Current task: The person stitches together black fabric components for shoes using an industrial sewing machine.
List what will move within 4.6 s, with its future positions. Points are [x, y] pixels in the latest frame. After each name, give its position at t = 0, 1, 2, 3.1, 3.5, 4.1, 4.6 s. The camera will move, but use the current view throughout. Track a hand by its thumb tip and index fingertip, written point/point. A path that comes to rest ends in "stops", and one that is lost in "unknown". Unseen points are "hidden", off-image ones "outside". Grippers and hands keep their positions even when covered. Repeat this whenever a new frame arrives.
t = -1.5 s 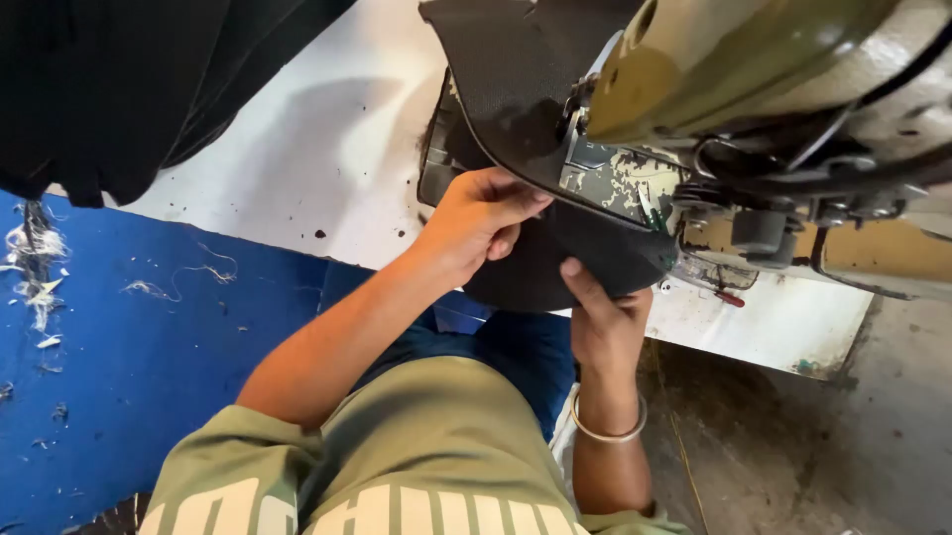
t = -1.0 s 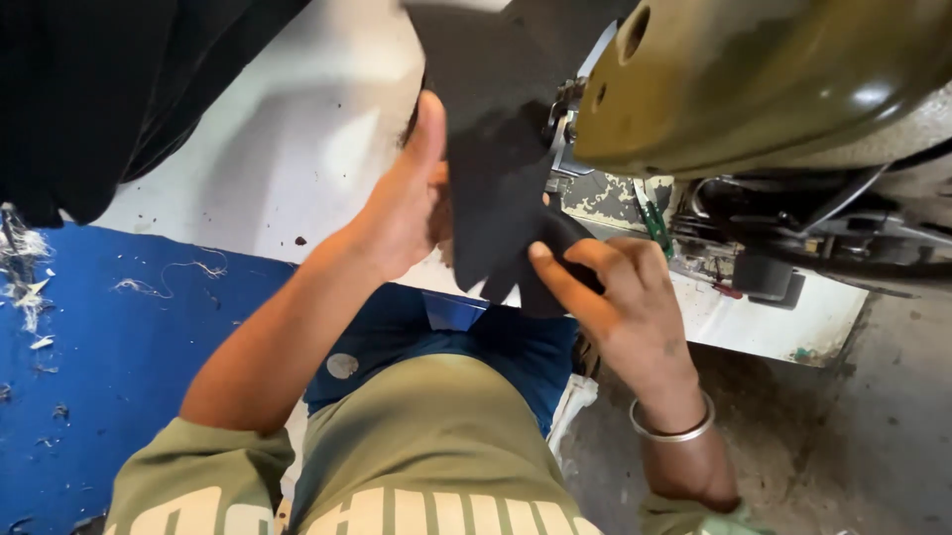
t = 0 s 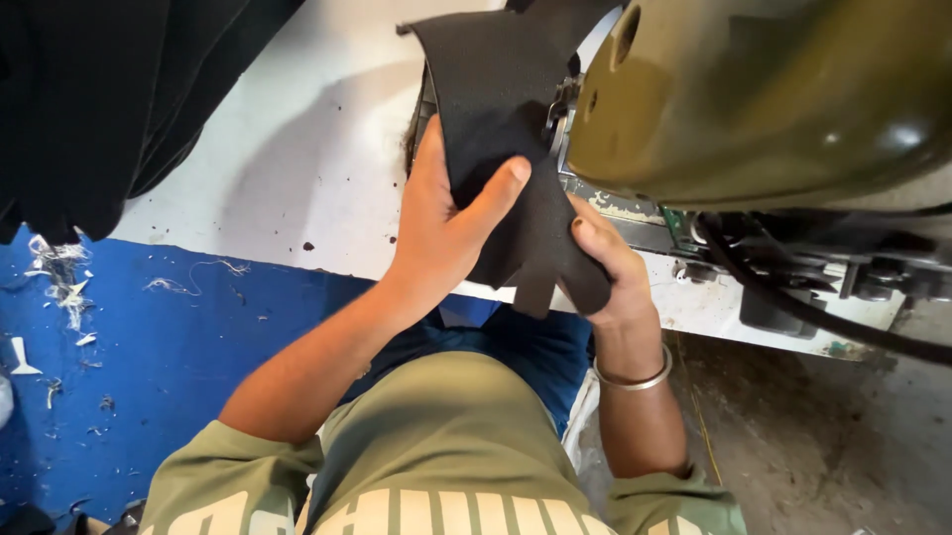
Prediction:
black fabric shoe piece: [503, 149] [545, 208] [531, 196] [500, 180] [508, 194] [505, 187] [503, 155]
left hand: [519, 166]/[497, 117] [541, 209]/[548, 211] [413, 97]/[474, 96] unknown
right hand: [585, 222]/[533, 193] [589, 285]/[579, 272] [532, 230]/[517, 199] [555, 188]/[539, 201] [563, 169]/[554, 195] [553, 195]/[545, 192] [563, 187]/[553, 199]

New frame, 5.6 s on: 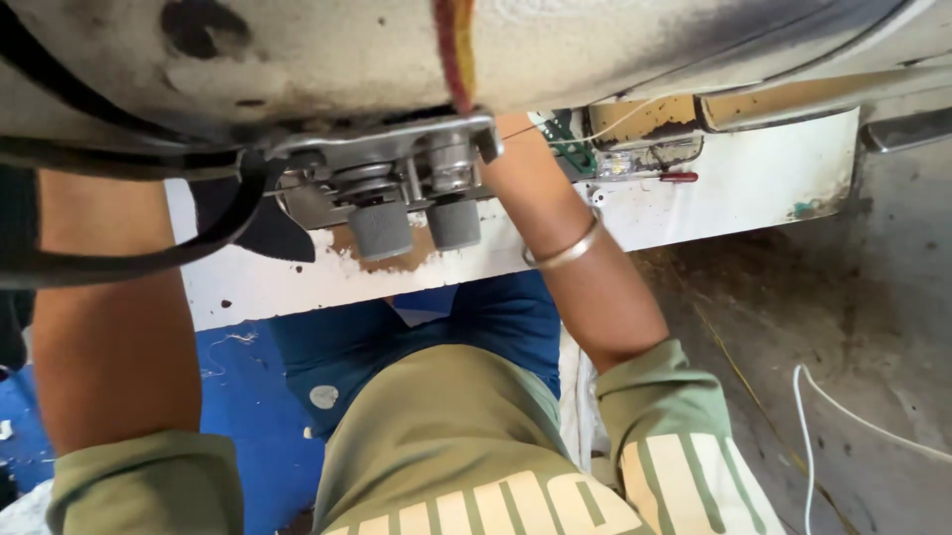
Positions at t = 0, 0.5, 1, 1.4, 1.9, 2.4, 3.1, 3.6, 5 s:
black fabric shoe piece: [260, 215] [260, 205] [263, 228] [271, 71] stops
black fabric shoe piece: hidden hidden hidden outside [21, 183] [359, 206] [370, 272] [377, 300] [384, 322]
left hand: [298, 27]/[301, 8] [205, 33]/[216, 15] [165, 114]/[177, 90] outside outside [386, 273]/[343, 230] [392, 307]/[385, 292] [404, 328]/[399, 314] [424, 348]/[411, 336]
right hand: [468, 85]/[469, 59] [556, 53]/[574, 18] [510, 75]/[518, 48] [514, 171]/[529, 198] [473, 237]/[474, 232] [460, 210]/[477, 162] [446, 264]/[442, 250] [430, 314]/[425, 298] [429, 345]/[424, 327]

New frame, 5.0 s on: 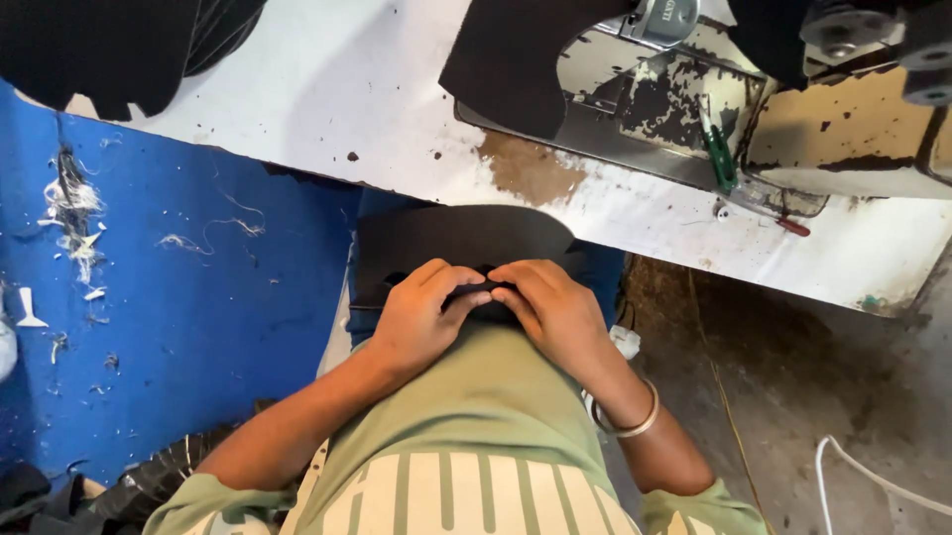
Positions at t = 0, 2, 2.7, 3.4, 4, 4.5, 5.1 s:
black fabric shoe piece: [464, 256] [542, 22] [583, 39] [559, 52] [547, 43] [548, 46] [555, 41]
left hand: [485, 298]/[478, 282] outside [588, 83]/[604, 77] [539, 59]/[564, 76] [571, 73]/[573, 63] [569, 50]/[554, 4] outside
right hand: [495, 297]/[499, 277] [611, 26]/[634, 75] [609, 162]/[628, 109] [635, 202]/[631, 125] [619, 185]/[606, 104] [605, 150]/[551, 128] [619, 97]/[569, 70]

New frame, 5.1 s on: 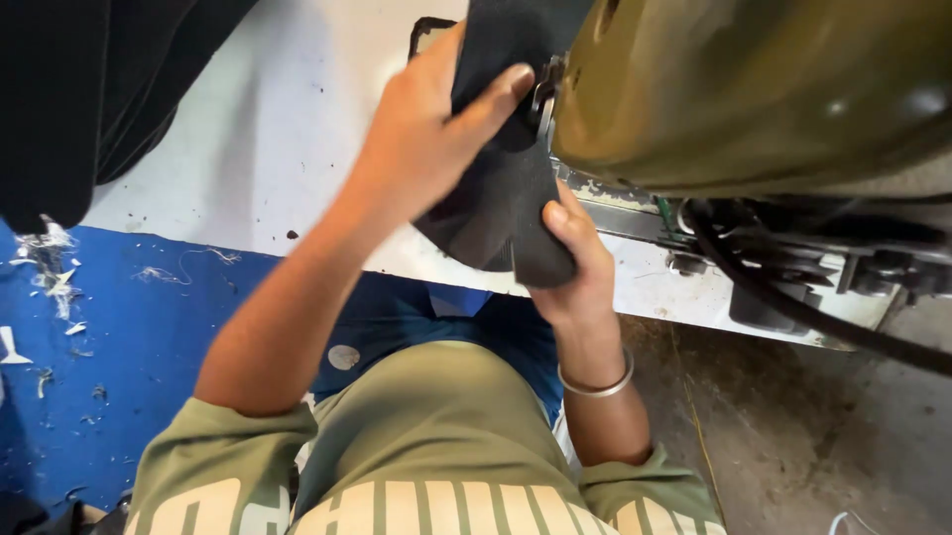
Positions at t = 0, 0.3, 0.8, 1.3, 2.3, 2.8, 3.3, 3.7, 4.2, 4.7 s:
black fabric shoe piece: [494, 163] [540, 149] [545, 218] [554, 203] [591, 182] [558, 171] [488, 179] [484, 186] [504, 160] [499, 141]
left hand: [519, 63]/[507, 25] [547, 56]/[541, 46] [539, 181]/[539, 181] [532, 206]/[501, 233] [581, 20]/outside unknown
right hand: [560, 208]/[517, 168] [544, 265]/[540, 150] [568, 258]/[560, 239] [566, 255]/[564, 217] [588, 157]/[551, 167] [570, 144]/[542, 154] [550, 164]/[544, 192] [556, 178]/[537, 152] [552, 178]/[550, 167] [562, 161]/[558, 178]

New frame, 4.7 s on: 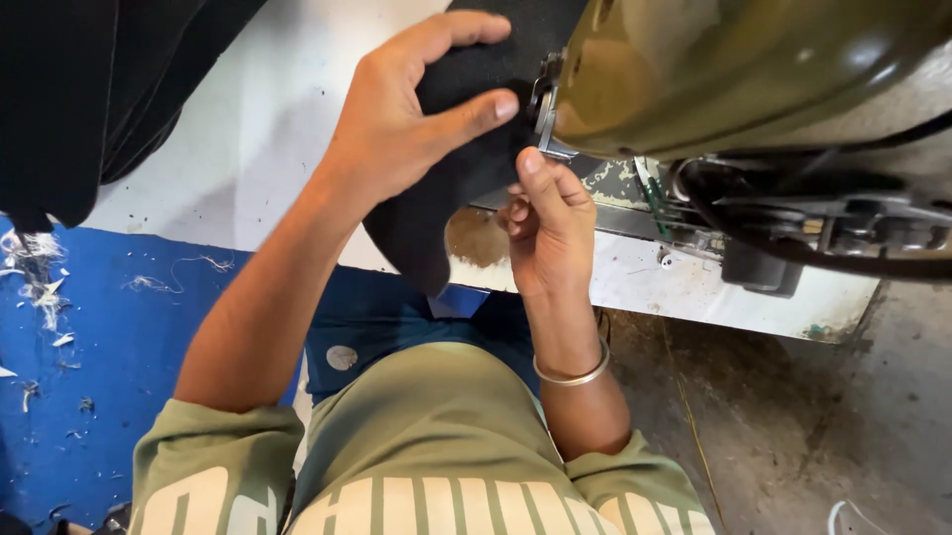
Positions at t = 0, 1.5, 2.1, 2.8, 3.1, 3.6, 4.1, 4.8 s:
black fabric shoe piece: [461, 126] [354, 141] stops
black fabric shoe piece: hidden outside [64, 126] [395, 218] [417, 263] [396, 292] [411, 302] [412, 333]
left hand: [511, 102]/[500, 27] [254, 297]/[173, 266] [163, 173]/[72, 148] [420, 279]/[418, 257] [425, 319]/[424, 301] [421, 333]/[421, 317] [426, 327]/[407, 319] [447, 359]/[438, 345]
right hand: [537, 158]/[534, 174] [490, 298]/[500, 287] [449, 297]/[460, 246] [452, 288]/[449, 254] [478, 290]/[464, 282] [453, 329]/[449, 315] [454, 318]/[460, 315] [462, 361]/[461, 342]

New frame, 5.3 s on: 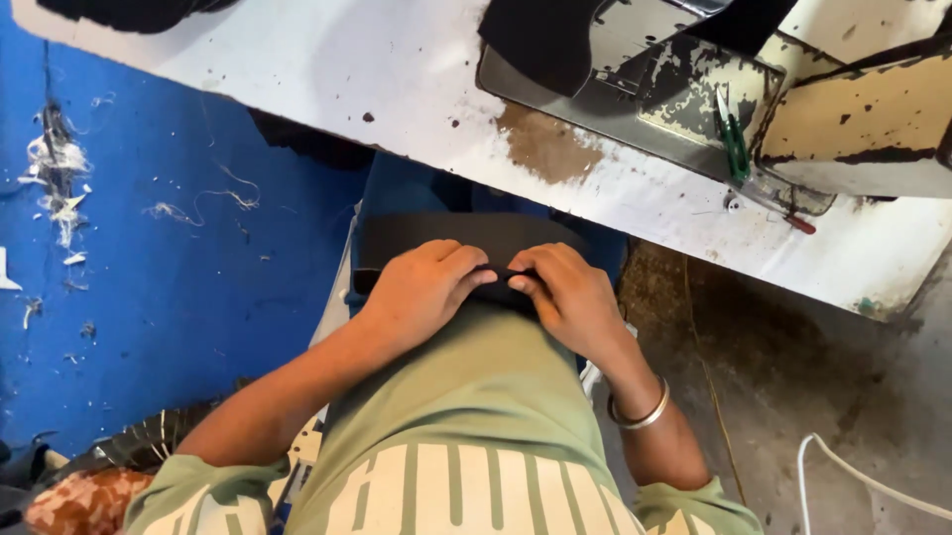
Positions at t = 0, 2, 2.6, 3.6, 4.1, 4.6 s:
black fabric shoe piece: [483, 253] outside [643, 1] outside outside outside
right hand: [515, 280]/[519, 268] [640, 13]/[668, 31] [651, 127]/[671, 83] [667, 158]/[644, 72] [644, 120]/[616, 102] [640, 113]/[585, 90]

